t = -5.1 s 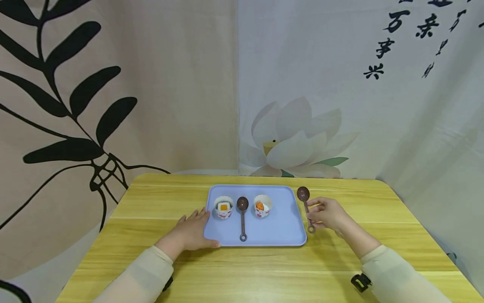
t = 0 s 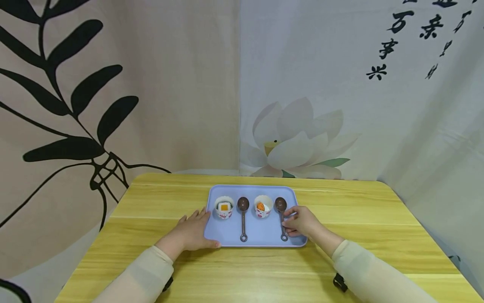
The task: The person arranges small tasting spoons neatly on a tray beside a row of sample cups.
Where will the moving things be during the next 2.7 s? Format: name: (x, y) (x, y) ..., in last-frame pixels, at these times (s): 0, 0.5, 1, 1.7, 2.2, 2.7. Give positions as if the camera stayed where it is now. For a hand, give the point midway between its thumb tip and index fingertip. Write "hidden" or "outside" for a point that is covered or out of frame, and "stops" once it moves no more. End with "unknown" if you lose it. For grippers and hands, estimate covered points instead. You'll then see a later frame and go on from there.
right hand: (279, 221) (281, 221) (285, 222) (294, 222) (299, 222) (304, 219)

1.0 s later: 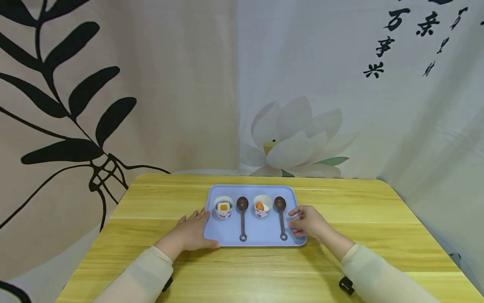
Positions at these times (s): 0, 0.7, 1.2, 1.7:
right hand: (284, 221) (293, 221) (298, 221) (303, 218)

